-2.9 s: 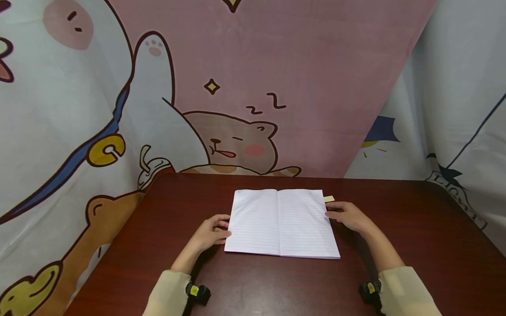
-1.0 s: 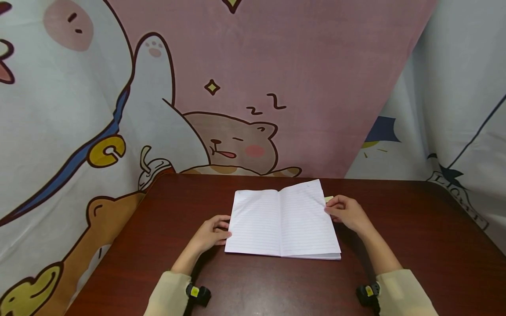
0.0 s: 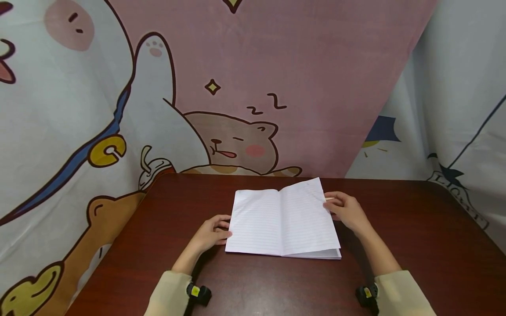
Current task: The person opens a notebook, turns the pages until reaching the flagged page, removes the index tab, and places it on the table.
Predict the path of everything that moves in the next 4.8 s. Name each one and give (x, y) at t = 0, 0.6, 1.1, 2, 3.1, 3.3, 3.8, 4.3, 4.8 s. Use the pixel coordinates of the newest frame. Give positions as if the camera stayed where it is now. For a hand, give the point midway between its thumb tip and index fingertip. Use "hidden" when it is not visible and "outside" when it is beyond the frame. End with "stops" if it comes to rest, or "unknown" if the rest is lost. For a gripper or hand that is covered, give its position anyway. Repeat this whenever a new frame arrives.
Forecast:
white lined notebook page: (306, 218) (305, 217) (303, 215) (299, 213) (283, 216) (279, 216) (271, 219) (261, 221) (255, 222)
right hand: (329, 200) (327, 195) (324, 193) (313, 189) (296, 198) (292, 201) (280, 203) (269, 207) (266, 210)

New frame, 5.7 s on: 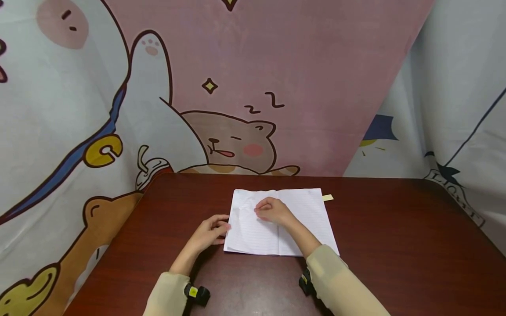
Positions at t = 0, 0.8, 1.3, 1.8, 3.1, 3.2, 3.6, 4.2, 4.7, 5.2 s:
right hand: (262, 211) (278, 199) (292, 193) (307, 189) (330, 191) (330, 192) (330, 197) stops

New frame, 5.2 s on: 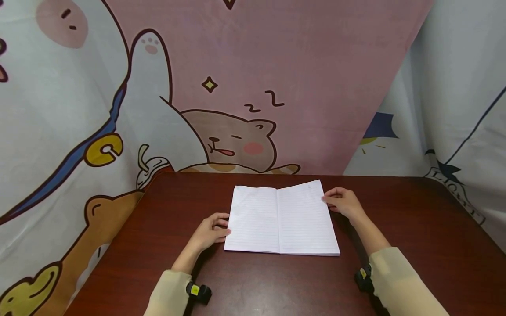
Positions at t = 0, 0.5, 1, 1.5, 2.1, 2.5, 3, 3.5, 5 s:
white lined notebook page: (304, 219) (304, 218) (304, 217) (302, 220) (299, 220) (293, 220) (282, 220) (273, 217) (254, 220)
right hand: (328, 197) (328, 196) (325, 192) (316, 198) (305, 208) (299, 210) (292, 207) (287, 207) (276, 213)

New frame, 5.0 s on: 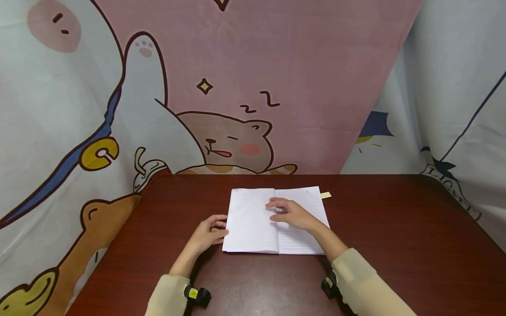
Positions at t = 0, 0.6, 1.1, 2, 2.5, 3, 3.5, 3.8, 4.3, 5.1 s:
right hand: (274, 214) (273, 214) (273, 214) (287, 200) (300, 195) (311, 192) (319, 190) (324, 191) (327, 196) (328, 198)

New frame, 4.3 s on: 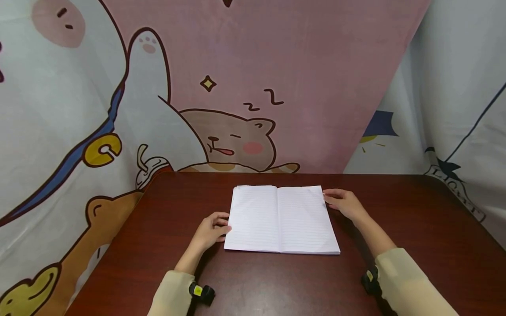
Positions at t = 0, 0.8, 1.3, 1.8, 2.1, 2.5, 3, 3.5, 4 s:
white lined notebook page: (305, 219) (305, 219) (305, 219) (305, 218) (304, 217) (304, 218) (303, 217) (297, 217) (293, 214)
right hand: (329, 195) (330, 198) (330, 197) (328, 193) (326, 192) (324, 191) (316, 193) (307, 200) (308, 199)

